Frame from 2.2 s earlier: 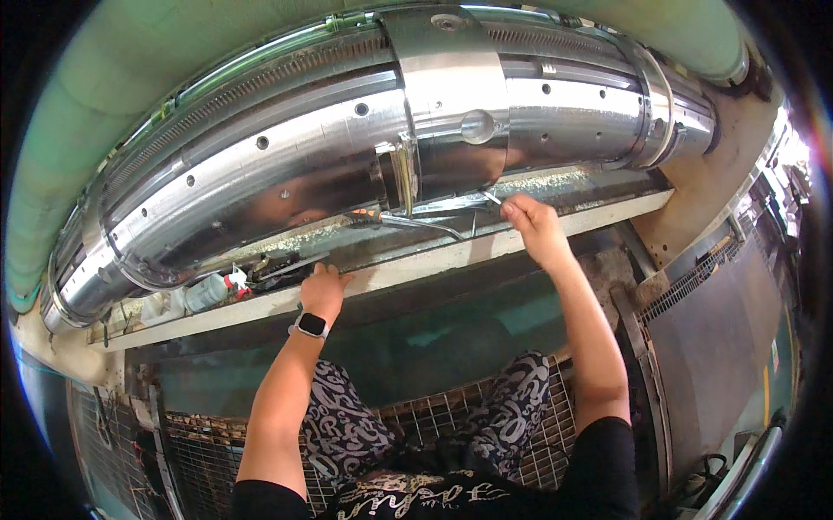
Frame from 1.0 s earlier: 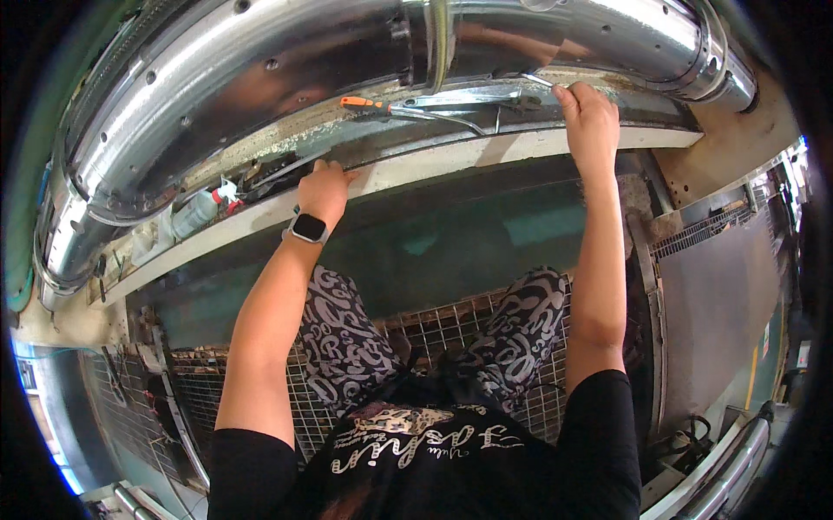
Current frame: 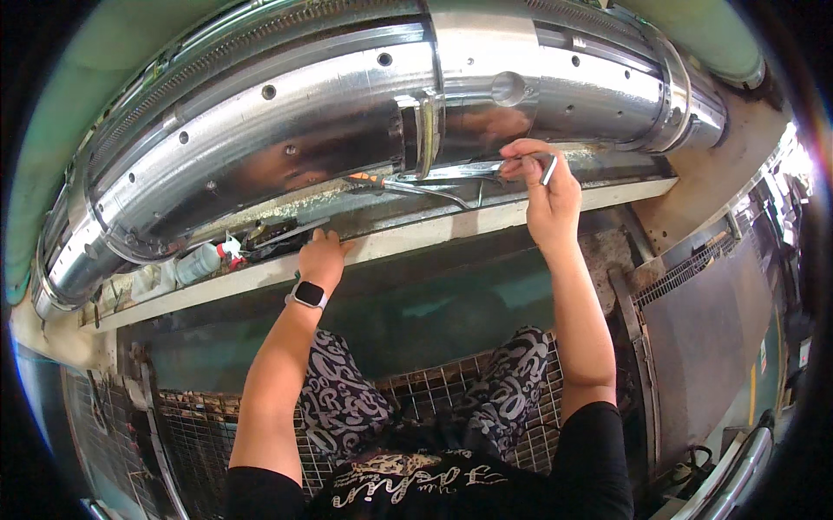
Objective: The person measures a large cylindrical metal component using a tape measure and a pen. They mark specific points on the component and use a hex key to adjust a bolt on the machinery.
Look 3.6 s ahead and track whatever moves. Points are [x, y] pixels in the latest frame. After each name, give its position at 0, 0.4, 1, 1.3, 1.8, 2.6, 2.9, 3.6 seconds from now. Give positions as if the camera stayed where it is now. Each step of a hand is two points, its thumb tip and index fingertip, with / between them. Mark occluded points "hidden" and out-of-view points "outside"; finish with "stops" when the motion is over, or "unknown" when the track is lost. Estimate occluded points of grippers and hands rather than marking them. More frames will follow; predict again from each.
thin silver hex key: [548, 169] [506, 168] [524, 144] [526, 166] [525, 168] [498, 166] stops
right hand: [527, 156]/[514, 149] [495, 172]/[498, 163] [487, 163]/[500, 163] [489, 166]/[486, 156] [490, 163]/[490, 156] [508, 173]/[512, 169] [508, 166]/[522, 163] [497, 169]/[517, 175]

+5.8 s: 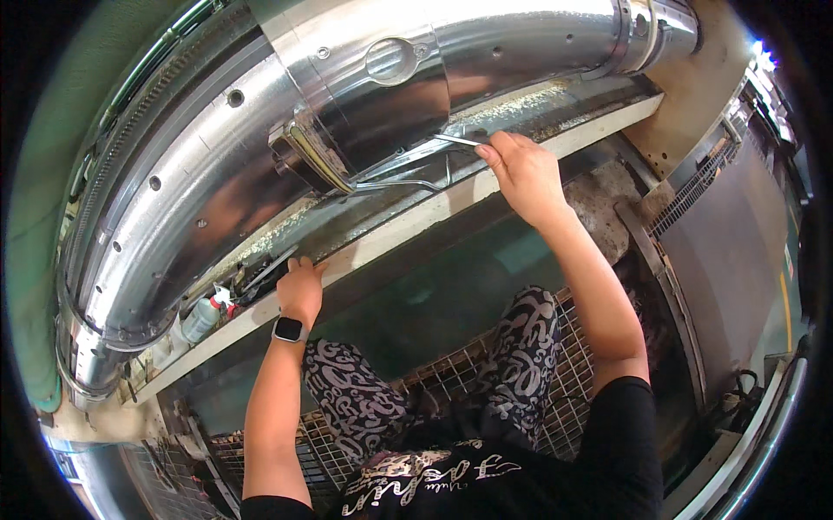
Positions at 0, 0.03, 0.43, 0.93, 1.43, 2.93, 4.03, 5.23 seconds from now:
thin silver hex key: [463, 142] [462, 141] [461, 133] [460, 126] [493, 121] hidden [503, 160] [535, 177]
thick long silver hex key: [269, 268] [269, 268] [269, 268] [269, 268] [269, 268] [265, 269] [494, 164] [523, 171]
left hand: [322, 266]/[306, 269] [322, 266]/[306, 269] [324, 266]/[306, 269] [323, 256]/[309, 261] [327, 258]/[321, 255] [320, 271]/[319, 275] [331, 258]/[316, 264] [401, 235]/[367, 212]
right hand: [480, 151]/[500, 156] [479, 150]/[499, 154] [483, 133]/[501, 129] [475, 136]/[498, 142] [488, 129]/[500, 129] [273, 262]/[276, 258] [520, 157]/[522, 152] [538, 187]/[529, 168]

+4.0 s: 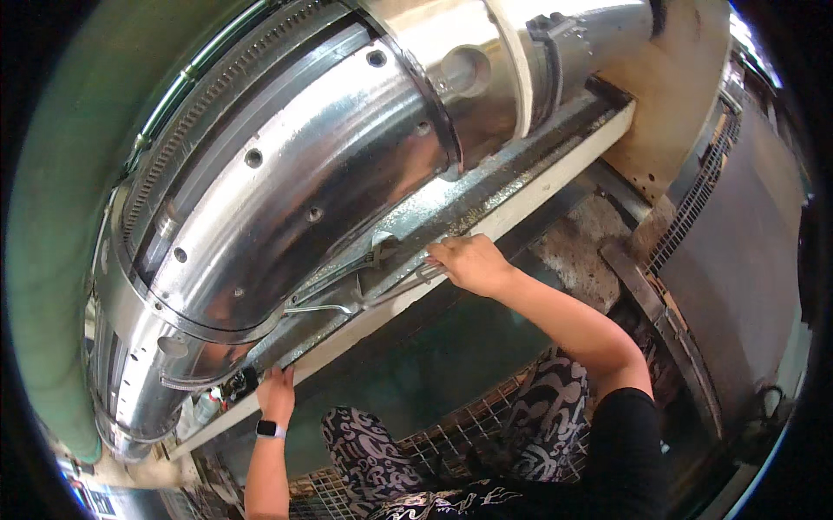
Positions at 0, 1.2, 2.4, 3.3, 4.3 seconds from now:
thin silver hex key: [419, 274] [459, 286] [665, 91] hidden [348, 191]
thick long silver hex key: [409, 282] [441, 284] [698, 66] hidden [346, 41]
teal tape measure: hidden hidden [221, 482] [201, 433] [198, 429]
left hand: [290, 369]/[281, 374] [329, 362]/[298, 344] [224, 455]/[215, 452] [196, 398]/[194, 394] [193, 399]/[189, 400]
right hand: [440, 265]/[442, 258] [464, 296]/[450, 278] [630, 67]/[622, 76] [626, 50]/[620, 53] [385, 44]/[356, 60]

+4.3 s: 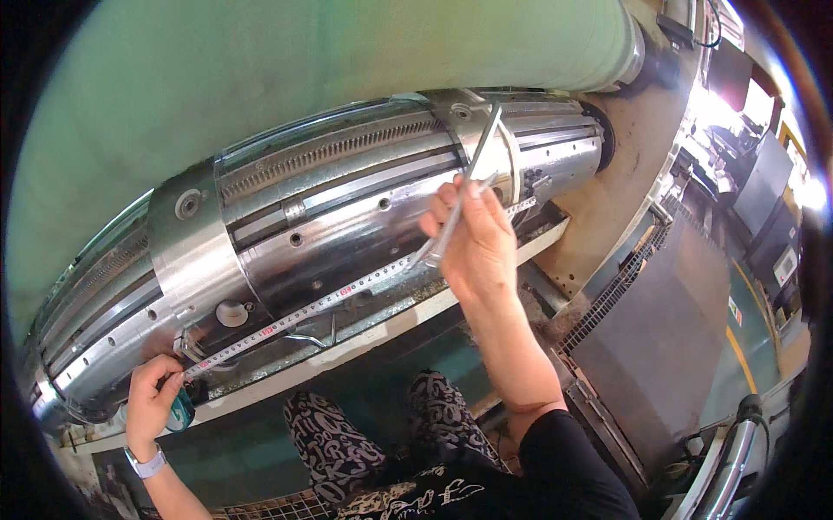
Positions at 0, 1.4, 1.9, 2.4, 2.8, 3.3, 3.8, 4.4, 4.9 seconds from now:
thin silver hex key: [433, 239] [366, 187] hidden hidden hidden hidden hidden hidden [494, 279]
thick long silver hex key: [467, 179] [403, 124] [521, 161] [537, 97] [530, 101] [519, 99] [520, 99] [547, 97] [502, 185]
right hand: [475, 185]/[458, 183] [409, 108]/[387, 117] [524, 159]/[515, 167] [567, 105]/[567, 95] [564, 112]/[555, 97] [548, 108]/[546, 98] [549, 108]/[548, 100] [568, 118]/[568, 110] [495, 179]/[490, 194]

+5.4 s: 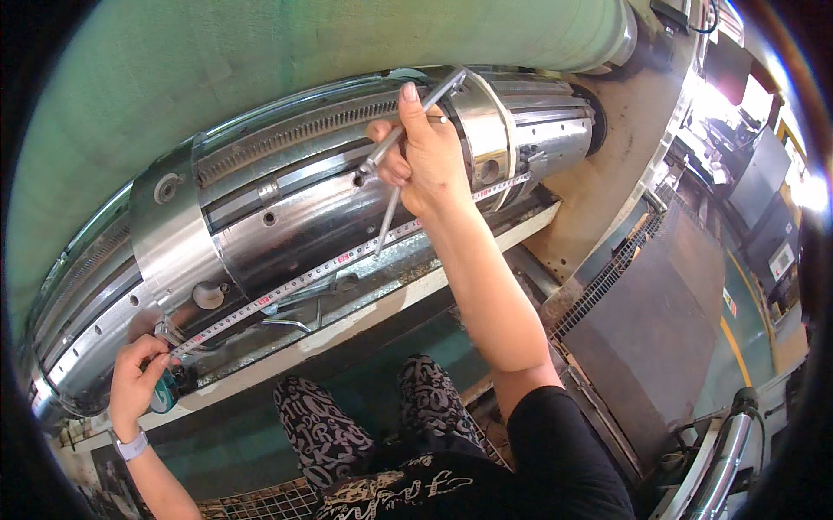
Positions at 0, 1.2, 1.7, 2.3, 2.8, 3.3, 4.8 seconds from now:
thin silver hex key: [392, 208] [378, 167] [371, 182] [352, 181] [470, 246] hidden [446, 201]
thick long silver hex key: [411, 122] [394, 82] [392, 92] [389, 88] [467, 147] [547, 101] [454, 121]
right hand: [416, 85]/[403, 113] [394, 63]/[367, 68] [390, 80]/[364, 93] [394, 74]/[368, 87] [476, 135]/[451, 150] [577, 125]/[579, 127] [448, 103]/[444, 123]

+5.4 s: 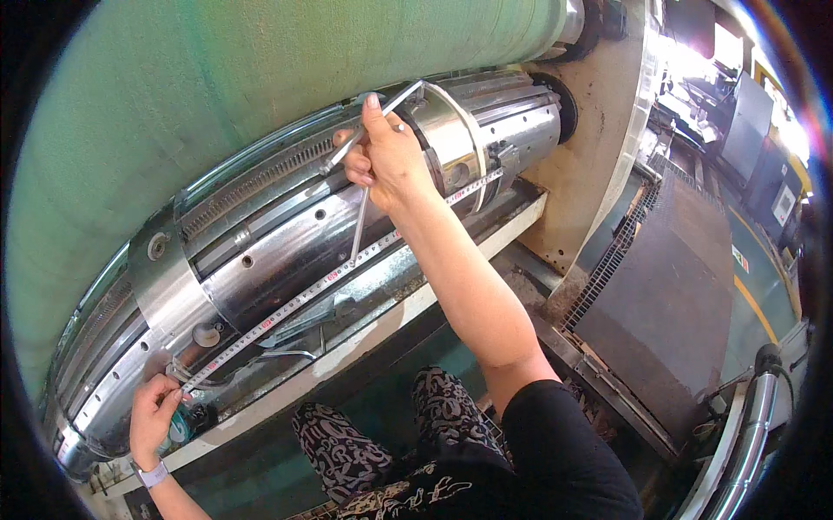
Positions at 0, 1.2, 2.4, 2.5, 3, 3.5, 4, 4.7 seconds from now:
thin silver hex key: [362, 216] [434, 245] hidden hidden [542, 172] [439, 214] [401, 199] [479, 216]
thick long silver hex key: [374, 122] [427, 153] [481, 75] [478, 75] [537, 98] [424, 139] [388, 125] [447, 150]
right hand: [376, 95]/[364, 120] [430, 132]/[410, 157] [511, 83]/[508, 74] [506, 82]/[503, 73] [520, 109]/[520, 113] [421, 113]/[422, 133] [401, 100]/[385, 116] [446, 122]/[433, 149]

